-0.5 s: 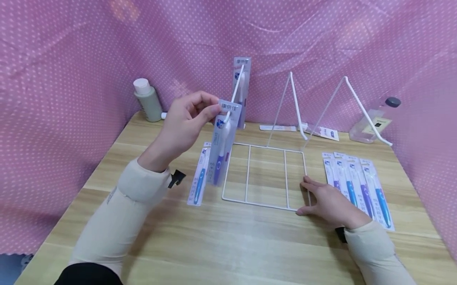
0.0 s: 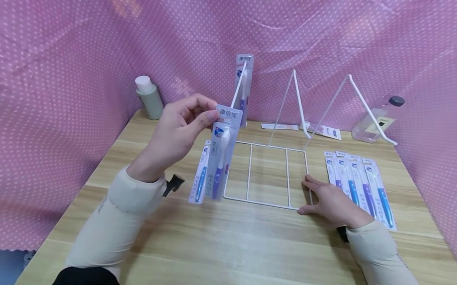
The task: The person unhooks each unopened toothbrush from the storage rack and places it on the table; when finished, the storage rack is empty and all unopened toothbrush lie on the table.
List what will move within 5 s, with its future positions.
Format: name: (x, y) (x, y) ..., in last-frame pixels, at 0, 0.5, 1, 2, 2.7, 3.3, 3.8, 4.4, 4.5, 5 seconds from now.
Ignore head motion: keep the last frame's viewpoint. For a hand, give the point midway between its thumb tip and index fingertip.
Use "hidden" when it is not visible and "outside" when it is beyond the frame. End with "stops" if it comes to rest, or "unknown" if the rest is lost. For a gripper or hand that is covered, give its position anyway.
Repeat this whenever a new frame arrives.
packaged purple toothbrush: (222, 154) (195, 143) (191, 159) (190, 168) stops
packaged purple toothbrush: (243, 91) (243, 91) (243, 91) (243, 91) (243, 91) (243, 92) (245, 92) (241, 102) (240, 104) (230, 127)
left hand: (215, 114) (191, 103) (192, 127) (193, 141) (204, 107) (233, 61) (236, 62) (234, 68) (233, 70) (225, 90)

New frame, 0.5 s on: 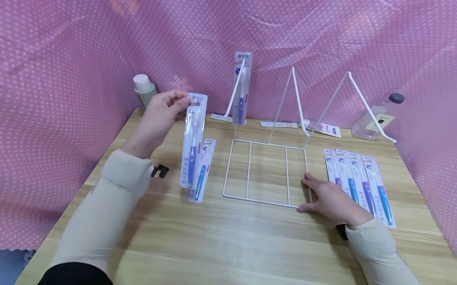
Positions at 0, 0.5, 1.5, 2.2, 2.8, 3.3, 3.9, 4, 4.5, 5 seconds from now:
packaged purple toothbrush: (193, 142) (190, 158) (189, 167) stops
packaged purple toothbrush: (241, 89) (241, 89) (241, 89) (241, 89) (242, 90) (243, 90) (239, 101) (238, 102) (229, 126) (222, 145)
left hand: (189, 102) (191, 126) (192, 140) (202, 105) (231, 59) (235, 59) (232, 66) (231, 68) (223, 88) (218, 106)

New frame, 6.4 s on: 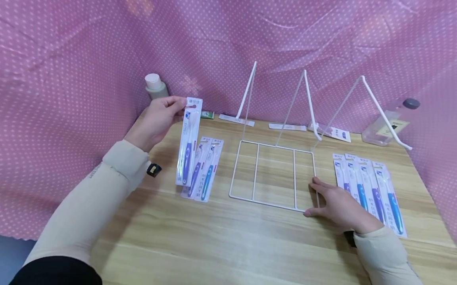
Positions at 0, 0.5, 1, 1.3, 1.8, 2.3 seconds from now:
packaged purple toothbrush: (189, 142) (185, 156) (185, 161) stops
left hand: (186, 103) (186, 124) (190, 132) (189, 136) (188, 137) (182, 137)

